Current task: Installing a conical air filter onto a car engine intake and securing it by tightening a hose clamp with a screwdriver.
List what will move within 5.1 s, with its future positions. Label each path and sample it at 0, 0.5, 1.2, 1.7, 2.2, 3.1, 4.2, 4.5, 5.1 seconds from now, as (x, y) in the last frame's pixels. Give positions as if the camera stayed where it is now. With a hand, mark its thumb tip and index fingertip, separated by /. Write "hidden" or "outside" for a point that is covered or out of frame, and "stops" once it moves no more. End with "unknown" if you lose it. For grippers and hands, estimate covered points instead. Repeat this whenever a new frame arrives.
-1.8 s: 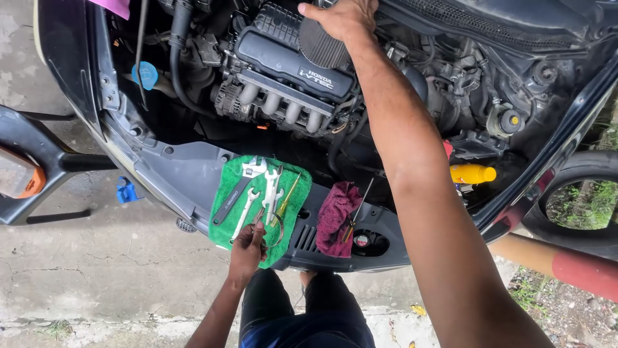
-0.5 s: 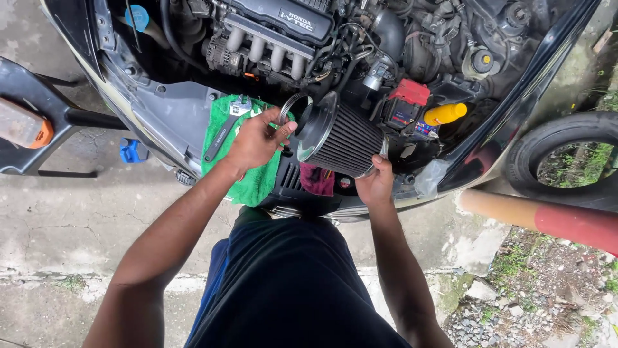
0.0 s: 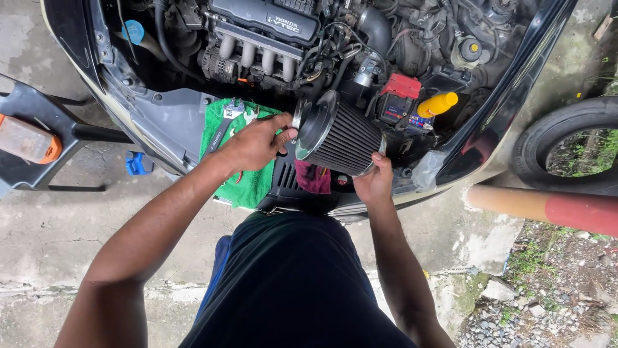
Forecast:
conical air filter: (341, 134) (342, 149) (349, 150) (354, 158) (344, 163) (323, 172) (256, 150) (223, 166) (196, 181)
metal hose clamp: (299, 118) (308, 127) (304, 137) (306, 152) (303, 157) (315, 136) (246, 112) (208, 128) (185, 148)
left hand: (291, 132)/(291, 133) (312, 143)/(305, 136) (313, 142)/(301, 126) (310, 144)/(308, 137) (314, 159)/(308, 139) (305, 127)/(308, 128) (216, 140)/(264, 132) (199, 145)/(246, 136) (141, 133)/(185, 130)
right hand: (376, 156)/(368, 138) (386, 162)/(364, 147) (393, 168)/(372, 147) (385, 175)/(387, 137) (378, 181)/(379, 148) (347, 211)/(338, 184) (274, 205)/(294, 142) (290, 187)/(275, 159) (323, 151)/(329, 154)

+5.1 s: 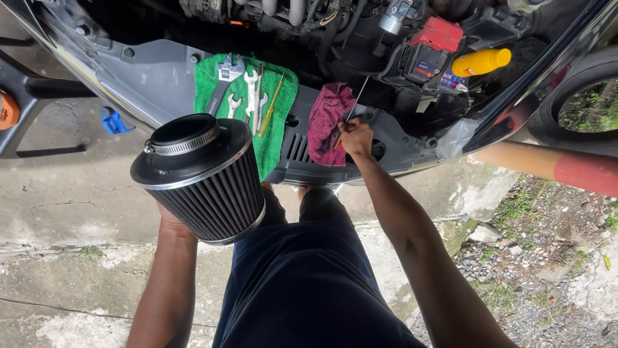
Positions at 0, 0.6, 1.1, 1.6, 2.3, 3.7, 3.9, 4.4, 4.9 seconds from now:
conical air filter: (203, 182) (209, 161) (213, 151) (212, 153) (313, 91) (402, 63) (410, 65) (388, 82) (371, 102)
metal hose clamp: (183, 141) (197, 114) (208, 104) (211, 111) (322, 56) (416, 45) (427, 46) (403, 58) (389, 78)
orange and black handled screwdriver: (351, 113) (296, 93) (298, 99) (285, 93) hidden (291, 92) stops
left hand: (125, 129)/(180, 116) (115, 120)/(169, 116) (103, 139)/(155, 135) (142, 113)/(195, 113) (271, 60)/(299, 63) (396, 58)/(390, 37) (395, 69)/(387, 38) (366, 88)/(363, 60) (347, 113)/(349, 69)
right hand: (340, 122)/(347, 125) (284, 111)/(290, 115) (291, 115)/(294, 117) (276, 111)/(280, 111) (344, 118)/(375, 67) (415, 81)/(412, 60) (436, 80)/(424, 63) (410, 93)/(408, 62) (411, 75)/(398, 30)

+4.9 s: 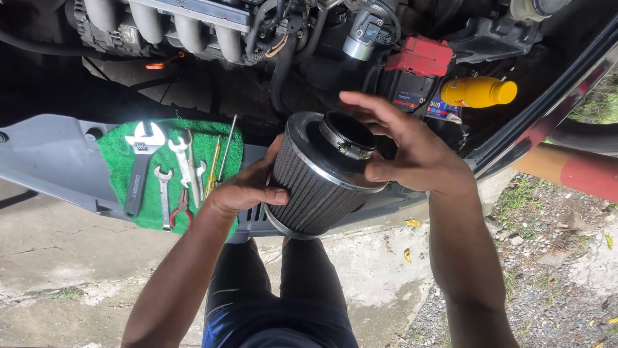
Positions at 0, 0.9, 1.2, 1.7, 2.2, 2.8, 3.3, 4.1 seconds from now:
conical air filter: (323, 176) (326, 184) (332, 183) (333, 183) (323, 168) (354, 120) (357, 99) (349, 91)
metal hose clamp: (346, 141) (365, 116) (372, 133) (376, 145) (342, 131) (370, 91) (370, 73) (358, 67)
left hand: (289, 199)/(291, 128) (292, 197)/(300, 136) (300, 198)/(305, 136) (305, 196)/(307, 134) (289, 181)/(301, 136) (328, 139)/(334, 89) (345, 113)/(337, 76) (344, 97)/(325, 74)
right hand: (360, 187)/(342, 96) (396, 120)/(385, 118) (387, 159)/(370, 105) (383, 179)/(366, 114) (416, 140)/(381, 105) (358, 138)/(397, 90) (357, 115)/(393, 73) (346, 102)/(382, 72)

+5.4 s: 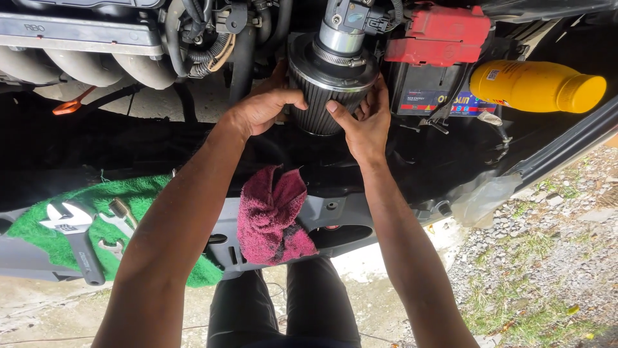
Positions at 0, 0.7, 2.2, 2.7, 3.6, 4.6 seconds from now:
conical air filter: (328, 87) (330, 82) (331, 79) (330, 78) (318, 77) (314, 78)
metal hose clamp: (340, 56) (342, 51) (343, 46) stops
left hand: (304, 105)/(299, 55) (319, 110)/(293, 51) (327, 110)/(302, 53) (325, 116)/(292, 56) (315, 118)/(297, 70) (308, 120)/(294, 67)
right hand: (332, 105)/(372, 69) (334, 100)/(375, 66) (335, 100)/(372, 65) (339, 100)/(373, 70) (259, 264)/(273, 274) (191, 275)/(199, 250)

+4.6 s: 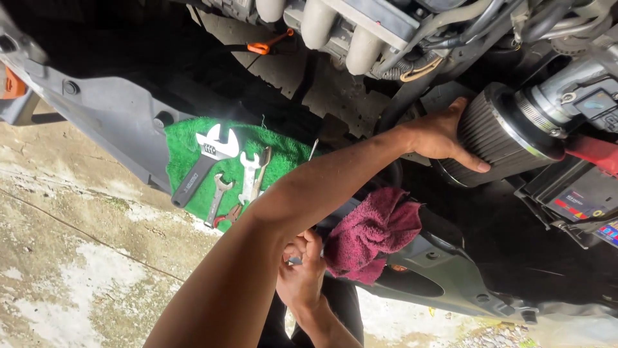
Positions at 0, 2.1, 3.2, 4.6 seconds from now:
conical air filter: (502, 135) (516, 137) (514, 139) (502, 138)
orange and black handled screwdriver: (313, 151) outside (511, 185) (453, 228)
left hand: (483, 171)/(473, 113) (498, 167)/(489, 102) (503, 168)/(492, 100) (509, 168)/(491, 104)
right hand: (272, 247)/(295, 230) outside (506, 171)/(530, 160) (498, 182)/(458, 181)

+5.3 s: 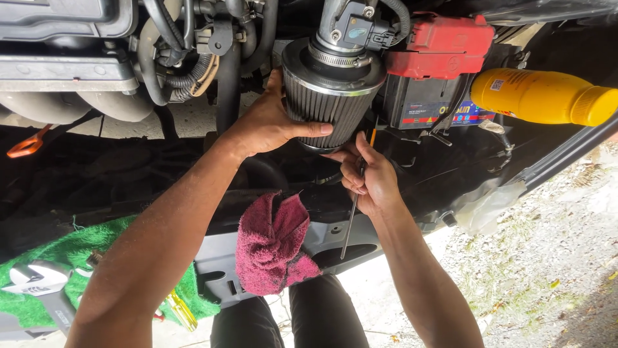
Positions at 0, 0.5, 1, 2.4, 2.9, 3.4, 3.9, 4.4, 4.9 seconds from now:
orange and black handled screwdriver: (358, 190) (355, 189) (356, 188) (351, 190) (353, 189) (390, 179) (365, 144) (393, 176) (351, 188)
left hand: (331, 127)/(297, 73) (328, 127)/(294, 68) (325, 128)/(294, 64) (325, 125)/(296, 65) (327, 126)/(296, 68) (325, 131)/(289, 66) (325, 128)/(289, 63) (327, 132)/(291, 71) (328, 126)/(292, 68)
right hand: (361, 135)/(332, 146) (354, 136)/(325, 148) (347, 134)/(314, 156) (348, 132)/(316, 155) (354, 129)/(328, 150) (387, 132)/(370, 105) (352, 87)/(355, 61) (399, 125)/(380, 121) (358, 143)/(354, 161)

